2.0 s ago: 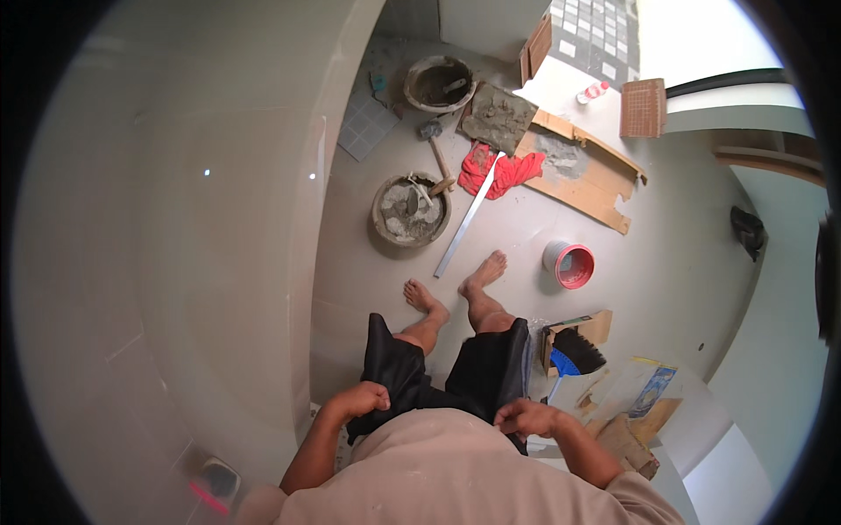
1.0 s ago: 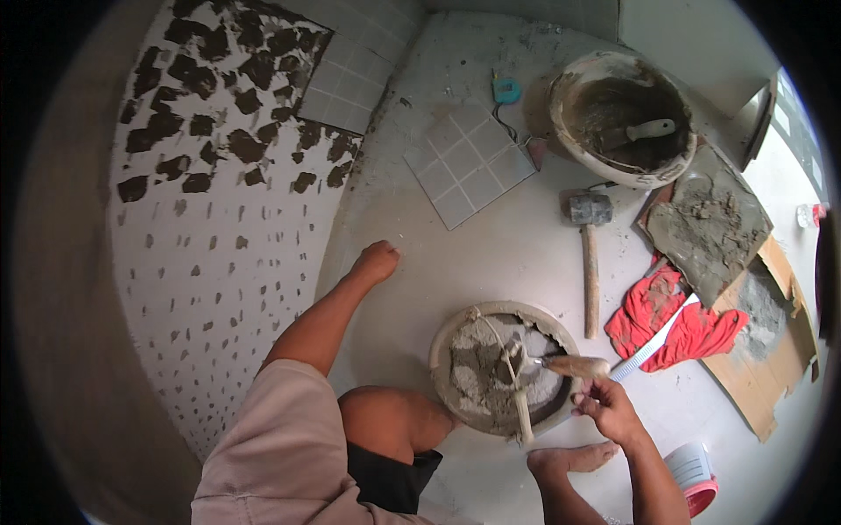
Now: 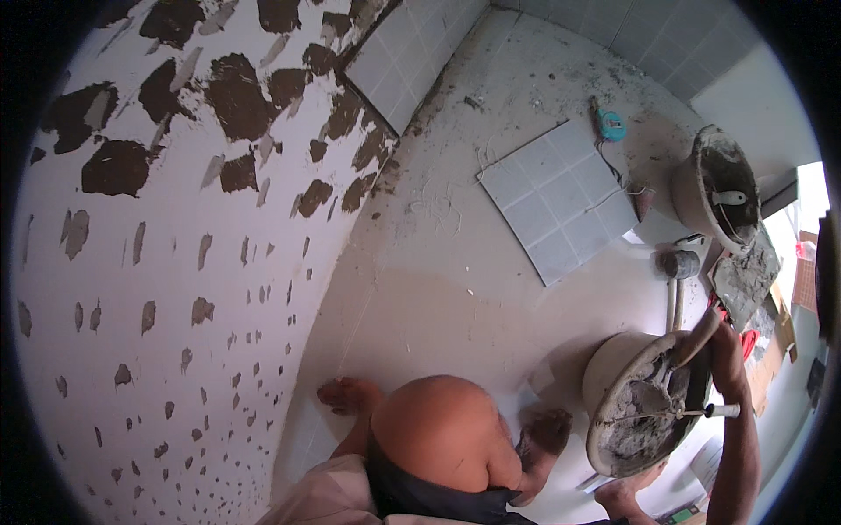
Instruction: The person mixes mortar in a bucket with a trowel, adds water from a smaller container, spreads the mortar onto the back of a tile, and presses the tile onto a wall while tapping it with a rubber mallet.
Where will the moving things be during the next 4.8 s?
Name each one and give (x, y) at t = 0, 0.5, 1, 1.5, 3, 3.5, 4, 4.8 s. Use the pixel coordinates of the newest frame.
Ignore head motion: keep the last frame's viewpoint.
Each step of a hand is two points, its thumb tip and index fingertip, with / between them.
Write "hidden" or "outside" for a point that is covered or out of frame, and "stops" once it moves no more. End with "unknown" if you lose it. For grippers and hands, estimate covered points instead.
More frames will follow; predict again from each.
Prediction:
mortar mixing bucket with string-tied handle: (644, 403) (644, 403) (644, 403) (644, 403) (644, 403) (653, 386) (646, 383) (649, 358)
trowel with wooden handle: (673, 367) (673, 367) (673, 367) (673, 367) (691, 413) (736, 459) (727, 513) (702, 439)
right hand: (715, 320)/(700, 329) (709, 308)/(696, 305) (731, 298)/(715, 295) (734, 422)/(728, 418) (708, 416)/(717, 394) unknown

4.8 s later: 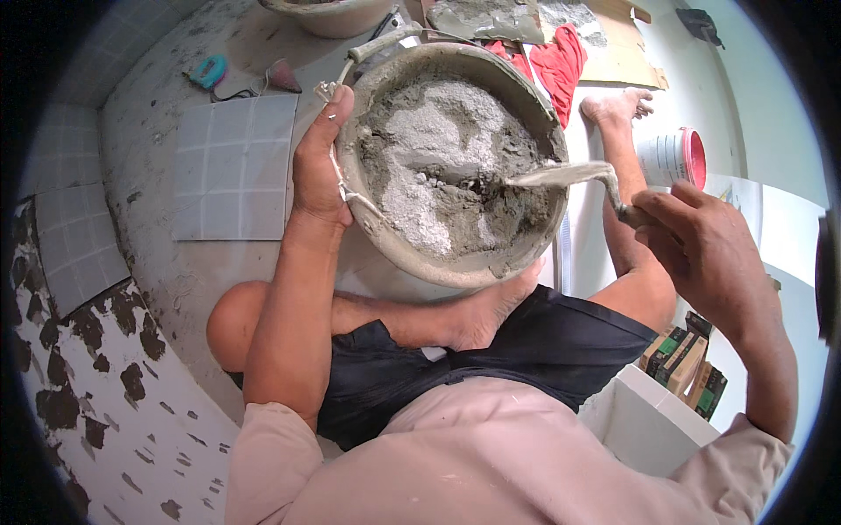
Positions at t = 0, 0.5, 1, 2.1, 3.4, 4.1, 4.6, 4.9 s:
trowel with wooden handle: (598, 177) (496, 198) (536, 190) (585, 182) (507, 188) (538, 158) (591, 149) (551, 174)
left hand: (340, 89)/(376, 80) (341, 99)/(379, 85) (341, 103)/(379, 90) (340, 102)/(376, 92) (336, 102)/(378, 90) (340, 106)/(377, 91) stops
right hand: (656, 229)/(654, 212) (521, 224)/(536, 226) (591, 259)/(583, 219) (623, 248)/(620, 225) (532, 254)/(524, 216) (567, 184)/(566, 184) (638, 202)/(637, 184) (582, 182)/(591, 193)

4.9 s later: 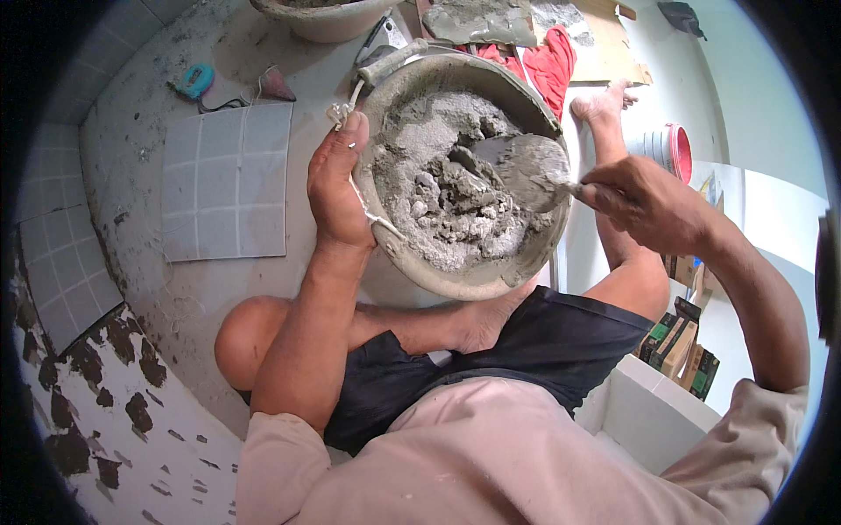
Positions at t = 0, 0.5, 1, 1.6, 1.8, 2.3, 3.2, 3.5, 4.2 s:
mortar mixing bucket with string-tied handle: (460, 176) (457, 174) (456, 174) (469, 183) (475, 183) (506, 190) (486, 187) (509, 207) (509, 207)
trowel with wooden handle: (555, 181) (587, 160) (544, 165) (538, 214) stops
small white pail with red rim: (668, 151) (668, 151) (668, 151) (668, 151) (668, 151) (668, 151) (676, 148) (683, 131) (624, 80)
left hand: (348, 121)/(382, 107) (341, 115)/(377, 99) (340, 113)/(378, 98) (302, 144)/(326, 126) (279, 147)/(317, 125) (322, 126)/(354, 116) (329, 114)/(346, 98) (275, 160)/(282, 146) (379, 347)/(380, 351)
right hand: (587, 192)/(593, 199) (628, 211)/(623, 193) (578, 210)/(577, 213) (598, 173)/(575, 174) (579, 171)/(534, 193) (580, 208)/(565, 219) (695, 179)/(689, 172) (724, 164)/(712, 147) (717, 100)/(698, 82)

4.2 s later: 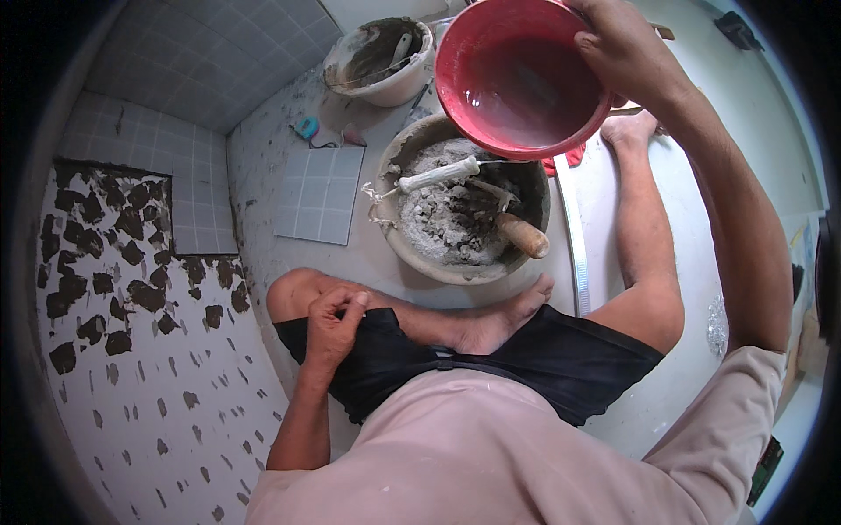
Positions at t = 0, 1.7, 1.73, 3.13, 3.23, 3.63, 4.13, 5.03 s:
mortar mixing bucket with string-tied handle: (461, 201) (461, 201) (461, 201) (456, 202) (460, 201) (473, 197) (487, 186) (497, 191)
trowel with wooden handle: (505, 214) (505, 214) (505, 214) (505, 214) (505, 214) (505, 214) (533, 185) (530, 184)
small white pail with red rim: (526, 76) (481, 110) (481, 111) (707, 160) (722, 195) (727, 271) (693, 227) (693, 227)
left hand: (359, 295)/(363, 302) (370, 294)/(373, 300) (370, 294)/(374, 298) (360, 179)/(377, 175) (357, 176)/(387, 175) (370, 164)/(405, 160) (391, 169)/(415, 157) (407, 175)/(418, 165)
right hand: (598, 34)/(575, 33) (514, 30)/(505, 36) (513, 30)/(506, 37) (747, 189)/(741, 183) (749, 221)/(746, 212) (747, 300)/(745, 299) (564, 219)/(579, 214) (569, 189)/(585, 208)

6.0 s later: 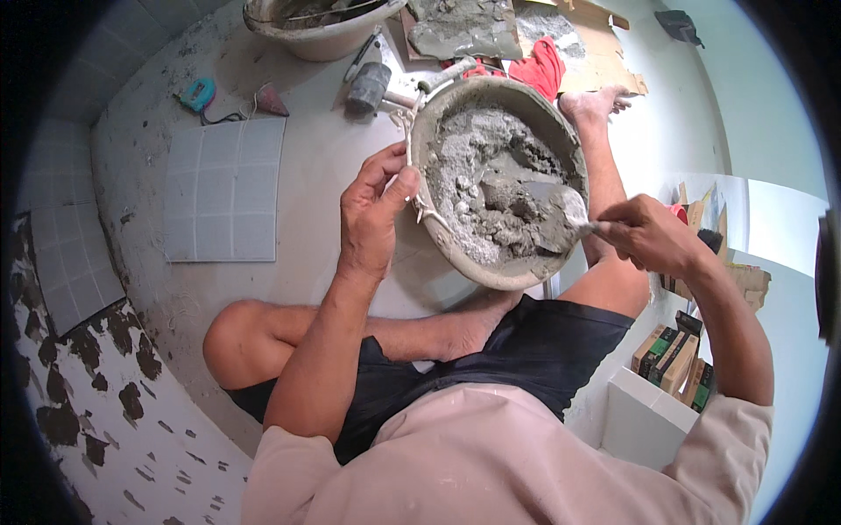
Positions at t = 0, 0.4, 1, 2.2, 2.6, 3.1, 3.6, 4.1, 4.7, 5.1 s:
trowel with wooden handle: (565, 214) (589, 182) (594, 165) (548, 194) (596, 189) (560, 184) (567, 203) (576, 32) (496, 10) outside
left hand: (409, 171)/(418, 164) (406, 171)/(414, 163) (407, 171)/(415, 163) (406, 169)/(414, 163) (401, 172)/(409, 164) (406, 170)/(413, 167) (414, 180)/(411, 171) stops
right hand: (609, 228)/(613, 239) (615, 212)/(618, 208) (627, 224)/(624, 200) (574, 201)/(568, 200) (623, 207)/(619, 202) (579, 205)/(578, 201) (614, 227)/(606, 244) (613, 72)/(599, 76) (506, 40)/(508, 31) (520, 26)/(523, 15)

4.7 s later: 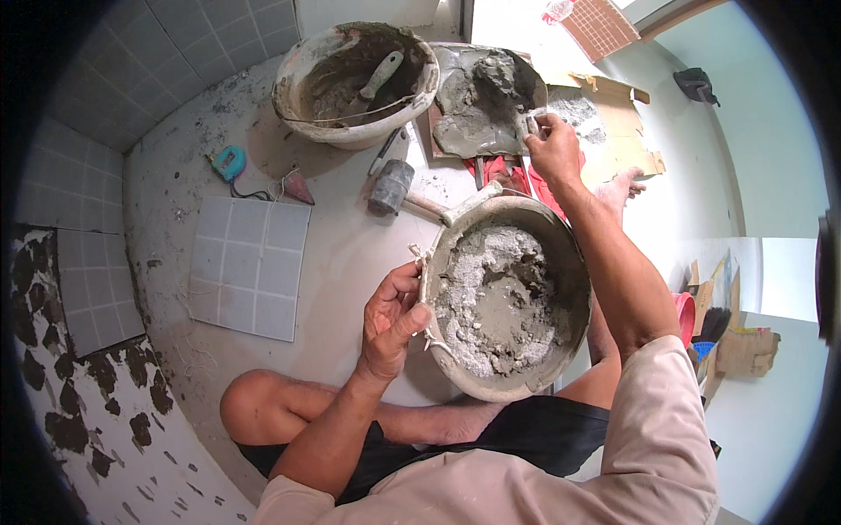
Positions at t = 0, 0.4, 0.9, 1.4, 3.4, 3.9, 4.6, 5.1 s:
trowel with wooden handle: (522, 112) (543, 87) (515, 118) (554, 123) hidden (495, 150) (330, 297) (367, 334)
square tile covered in mortar: (484, 101) (484, 101) (484, 101) (484, 101) (448, 174) (278, 250) (277, 278) (264, 281)
left hand: (424, 311)/(422, 290) (426, 311)/(427, 285) (424, 311)/(425, 283) (388, 265)/(406, 248) (325, 151)/(401, 108) (245, 263)/(286, 216) (230, 273)/(265, 228) (225, 278)/(255, 235)
right hand: (531, 138)/(533, 126) (545, 124)/(549, 111) (541, 133)/(541, 149) (575, 141)/(575, 142) unknown

